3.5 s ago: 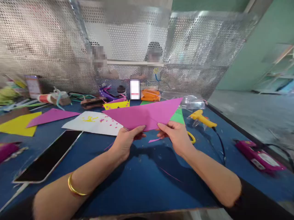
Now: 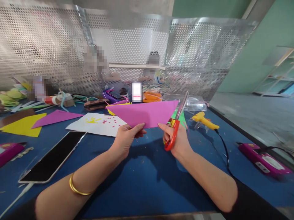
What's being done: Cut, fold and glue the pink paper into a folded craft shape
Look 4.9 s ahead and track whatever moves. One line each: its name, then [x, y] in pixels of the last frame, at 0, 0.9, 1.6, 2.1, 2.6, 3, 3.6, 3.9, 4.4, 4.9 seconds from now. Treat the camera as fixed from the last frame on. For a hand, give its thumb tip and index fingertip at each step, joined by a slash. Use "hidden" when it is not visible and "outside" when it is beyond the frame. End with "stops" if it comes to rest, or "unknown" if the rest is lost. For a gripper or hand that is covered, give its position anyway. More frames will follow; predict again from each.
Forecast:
pink trapezoid paper: [145, 114] [120, 99] [117, 101] [125, 107] [127, 108] stops
red and yellow scissors: [175, 125] [158, 137] [154, 144] [155, 143] [155, 143] [154, 143] [153, 144] stops
left hand: [147, 123]/[144, 130] [127, 110]/[125, 110] [128, 111]/[127, 111] [136, 116]/[135, 117] [137, 118]/[136, 119] [137, 118]/[137, 119] [138, 118]/[137, 118] [138, 118]/[136, 119] [135, 115]/[133, 115] [135, 115]/[133, 115]
right hand: [157, 123]/[169, 123] [147, 134]/[148, 130] [143, 142]/[144, 138] [146, 140]/[144, 139] [145, 139]/[145, 138] [145, 139]/[143, 139] [144, 139]/[144, 144] [144, 139]/[145, 144] [142, 142]/[144, 145] [140, 143]/[144, 145]

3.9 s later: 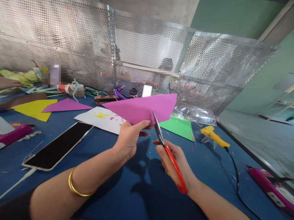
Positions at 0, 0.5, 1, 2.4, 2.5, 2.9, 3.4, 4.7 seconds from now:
pink trapezoid paper: [143, 109] [145, 108] [144, 109] [154, 105] [157, 103] [152, 115] [148, 122] [150, 130]
red and yellow scissors: [165, 150] [164, 150] [164, 151] [171, 147] [176, 143] [183, 150] [181, 153] [179, 155]
left hand: [153, 121]/[150, 121] [150, 117]/[147, 117] [151, 117]/[147, 116] [152, 112]/[154, 127] [159, 117]/[152, 137] [149, 119]/[145, 115] [151, 128]/[149, 126] [155, 135]/[153, 132]
right hand: [156, 144]/[153, 148] [154, 146]/[152, 149] [152, 147]/[152, 149] [157, 144]/[156, 145] [163, 139]/[162, 140] [170, 150]/[168, 150] [169, 158]/[167, 155] [171, 158]/[165, 157]

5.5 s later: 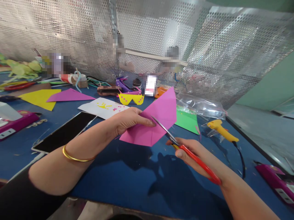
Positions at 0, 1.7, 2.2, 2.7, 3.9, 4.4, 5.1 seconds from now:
pink trapezoid paper: [153, 121] [153, 122] [153, 122] [153, 122] [151, 118] [148, 113] [159, 125]
red and yellow scissors: [182, 147] [179, 147] [180, 148] [180, 148] [183, 145] [188, 139] [186, 139]
left hand: [157, 126]/[156, 122] [156, 127]/[156, 124] [158, 127]/[156, 124] [157, 128]/[156, 124] [157, 124]/[155, 121] [154, 117]/[151, 112] [167, 130]/[163, 128]
right hand: [173, 149]/[166, 147] [175, 152]/[167, 151] [171, 150]/[165, 150] [169, 150]/[165, 149] [184, 157]/[170, 147] [182, 141]/[186, 134] [176, 131]/[172, 137]

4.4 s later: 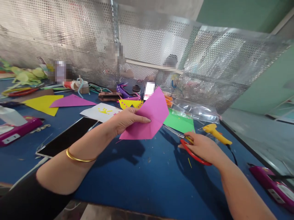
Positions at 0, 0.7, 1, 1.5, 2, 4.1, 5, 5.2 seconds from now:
pink trapezoid paper: [148, 118] [158, 130] [159, 134] [156, 139] [140, 153] [146, 165] stops
green-topped stack of colored paper: [177, 121] [177, 121] [177, 121] [177, 121] [177, 121] hidden [168, 115] [168, 115]
left hand: [153, 122]/[151, 118] [165, 134]/[162, 132] [170, 136]/[164, 136] [168, 140]/[161, 140] [145, 157]/[145, 152] [157, 152]/[157, 147] stops
right hand: [180, 144]/[183, 138] [173, 135]/[170, 140] [170, 139]/[174, 148] [178, 134]/[178, 142] [176, 182]/[182, 192] unknown

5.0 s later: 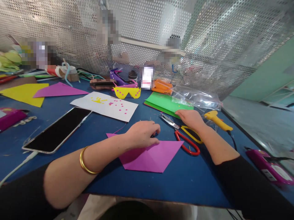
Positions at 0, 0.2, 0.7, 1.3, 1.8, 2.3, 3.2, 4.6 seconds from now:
right hand: [176, 118]/[177, 113] [177, 117]/[178, 112] [183, 113]/[174, 101] [176, 115]/[174, 113] [180, 113]/[176, 111] [179, 115]/[174, 113] [179, 113]/[176, 112] [183, 111]/[181, 108]

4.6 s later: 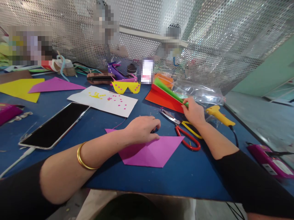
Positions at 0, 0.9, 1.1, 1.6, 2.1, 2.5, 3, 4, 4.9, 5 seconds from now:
pink trapezoid paper: [145, 150] [145, 150] [145, 150] [145, 150] [145, 150] [144, 148] [148, 118] [149, 125] [150, 138] [150, 132]
green-topped stack of colored paper: [168, 96] [168, 97] [168, 96] [168, 98] [168, 99] [187, 99] stops
left hand: [158, 136]/[156, 132] [158, 136]/[156, 131] [158, 136]/[156, 131] [158, 137]/[156, 131] [157, 136]/[157, 131] [161, 141]/[153, 139] [157, 103]/[147, 106] [161, 122]/[158, 121] [163, 136]/[159, 134] [163, 129]/[159, 128]
right hand: [183, 106]/[181, 103] [180, 107]/[177, 107] [182, 106]/[180, 106] [180, 107]/[178, 108] [178, 108]/[178, 110] [165, 120]/[163, 119] [170, 107]/[166, 106] [166, 111]/[167, 116] [172, 105]/[170, 114] [166, 114]/[167, 119]

